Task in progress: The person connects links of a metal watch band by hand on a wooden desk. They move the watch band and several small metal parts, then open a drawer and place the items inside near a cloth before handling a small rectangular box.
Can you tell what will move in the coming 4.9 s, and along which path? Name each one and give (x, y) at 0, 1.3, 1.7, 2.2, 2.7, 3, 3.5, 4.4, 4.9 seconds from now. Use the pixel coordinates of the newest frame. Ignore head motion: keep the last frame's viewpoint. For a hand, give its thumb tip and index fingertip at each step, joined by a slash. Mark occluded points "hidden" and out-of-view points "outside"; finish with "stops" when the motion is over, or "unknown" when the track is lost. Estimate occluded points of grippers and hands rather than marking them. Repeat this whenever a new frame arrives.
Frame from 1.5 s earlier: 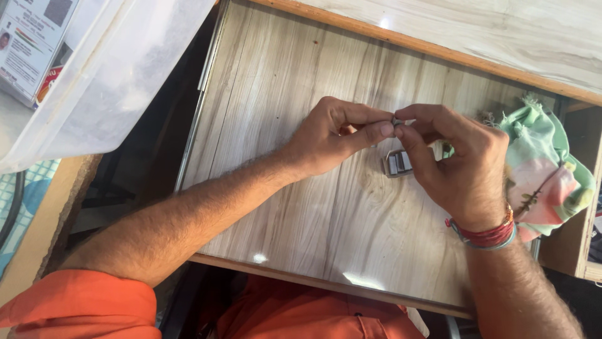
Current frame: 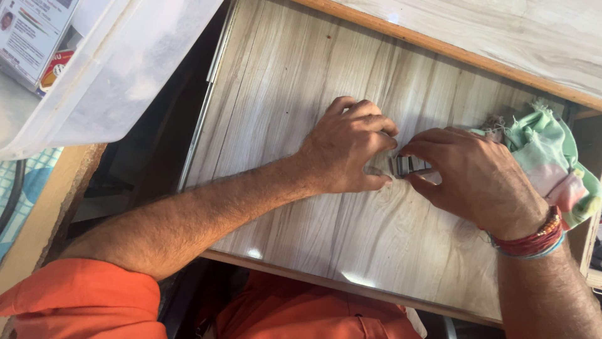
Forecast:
small rectangular box of metal pieces: (407, 166) (420, 160) (419, 160) (420, 160) (421, 160) (423, 160) (417, 162) stops
small silver metal piece: hidden hidden hidden hidden hidden hidden (365, 118) (399, 137) (432, 140)
left hand: (385, 186)/(386, 151) (398, 184)/(398, 152) (396, 183)/(398, 153) (396, 181)/(398, 152) (397, 176)/(400, 155) (397, 168)/(400, 154) (358, 130)/(369, 105) (398, 141)/(407, 87) (411, 156)/(421, 111)
right hand: (411, 180)/(404, 150) (430, 197)/(419, 185) (432, 189)/(418, 176) (443, 179)/(431, 164) (441, 177)/(429, 160) (446, 171)/(435, 153) (411, 146)/(411, 136) (407, 143)/(408, 133) (433, 138)/(438, 136)

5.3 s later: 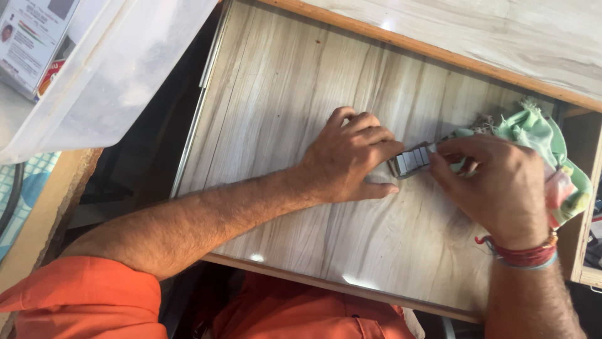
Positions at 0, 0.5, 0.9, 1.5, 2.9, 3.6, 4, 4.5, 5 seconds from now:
small silver metal piece: hidden hidden hidden hidden hidden hidden hidden (372, 146) (418, 153)
left hand: (392, 195)/(395, 150) (392, 191)/(395, 152) (391, 182)/(392, 151) (392, 181)/(392, 151) (391, 180)/(392, 151) (389, 182)/(385, 152) (391, 177)/(388, 130) (374, 155)/(374, 143) (409, 165)/(405, 159)
right hand: (433, 155)/(440, 149) (420, 159)/(428, 153) (425, 167)/(428, 157) (405, 163)/(419, 155) (461, 154)/(457, 143) (435, 173)/(443, 145) (426, 171)/(429, 148) (453, 160)/(447, 139) (417, 159)/(426, 147)

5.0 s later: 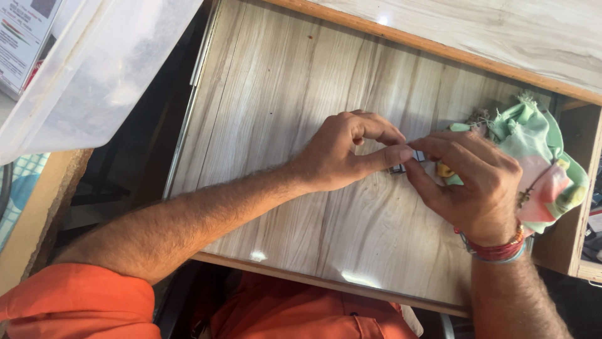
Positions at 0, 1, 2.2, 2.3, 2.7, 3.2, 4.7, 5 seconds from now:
left hand: (402, 161)/(400, 154) (401, 145)/(408, 141) (391, 181)/(389, 150) (390, 182)/(388, 150) (390, 179)/(388, 149) (390, 177)/(387, 146) (390, 173)/(389, 149) (378, 170)/(388, 149)
right hand: (412, 155)/(420, 142) (419, 138)/(426, 137) (429, 161)/(427, 146) (424, 163)/(423, 149) (425, 165)/(419, 161) (422, 184)/(408, 166) (430, 159)/(424, 143) (448, 151)/(447, 134)

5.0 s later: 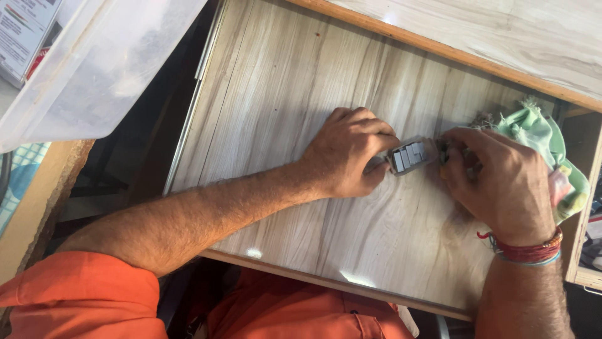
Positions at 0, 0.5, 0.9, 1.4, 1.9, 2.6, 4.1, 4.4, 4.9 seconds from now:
small rectangular box of metal pieces: (411, 155) (411, 156) (409, 156) (410, 156) (408, 156) (406, 158) (400, 161) stops
left hand: (381, 170)/(392, 149) (390, 167)/(393, 150) (389, 166)/(389, 152) (389, 165)/(390, 154) (387, 186)/(384, 151) (383, 174)/(385, 150) stops
right hand: (452, 152)/(452, 136) (428, 172)/(433, 141) (428, 172)/(429, 132) (427, 174)/(425, 135) (423, 172)/(425, 142) (418, 174)/(421, 144) (410, 178)/(399, 163) (398, 160)/(411, 163) (402, 161)/(412, 157)

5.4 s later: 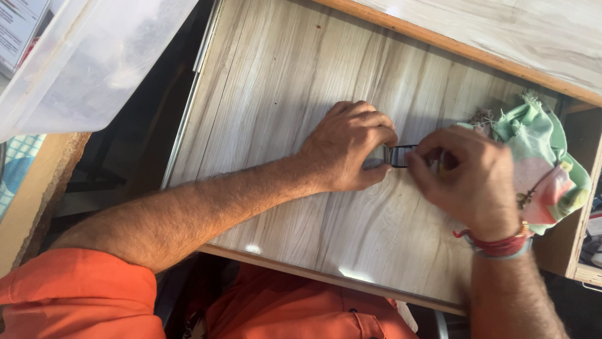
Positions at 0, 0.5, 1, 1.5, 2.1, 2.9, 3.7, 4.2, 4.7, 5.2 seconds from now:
left hand: (386, 172)/(387, 148) (384, 171)/(386, 149) (384, 171)/(387, 150) (386, 166)/(387, 154) (385, 178)/(382, 155) (383, 170)/(384, 149) (382, 165)/(387, 149) (393, 174)/(400, 143) (393, 178)/(393, 156) (387, 174)/(388, 157)
right hand: (411, 153)/(418, 151) (443, 178)/(437, 155) (423, 181)/(429, 142) (421, 174)/(427, 144) (421, 174)/(425, 145) (418, 177)/(422, 151) (417, 175)/(423, 150) (418, 176)/(422, 149) (416, 176)/(421, 148) (423, 178)/(421, 147)

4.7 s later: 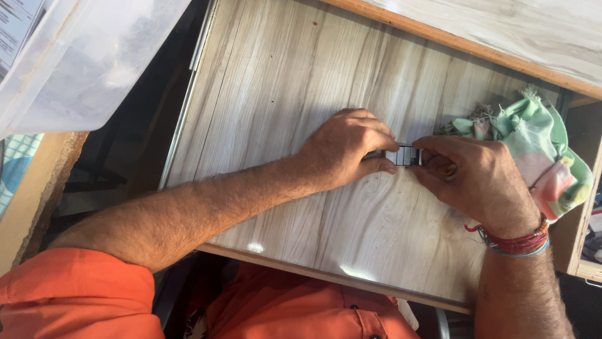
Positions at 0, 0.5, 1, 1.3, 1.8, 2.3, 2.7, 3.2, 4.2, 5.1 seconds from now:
small rectangular box of metal pieces: (404, 155) (403, 157) (402, 156) (403, 157) (404, 156) (403, 157) (403, 155) (405, 151) (406, 152) (411, 145)
left hand: (392, 175)/(392, 153) (386, 171)/(387, 154) (386, 167)/(390, 149) (386, 166)/(390, 149) (382, 168)/(401, 141) (383, 170)/(396, 148) (382, 165)/(394, 147) (388, 163)/(399, 140) (390, 164)/(401, 139) (393, 159)/(400, 133)
right hand: (415, 173)/(420, 145) (422, 175)/(419, 144) (417, 174)/(418, 145) (423, 180)/(426, 152) (420, 177)/(422, 144) (423, 173)/(423, 147) (432, 161)/(420, 146) (428, 151)/(415, 158) (426, 150)/(416, 161) (437, 158)/(428, 136)

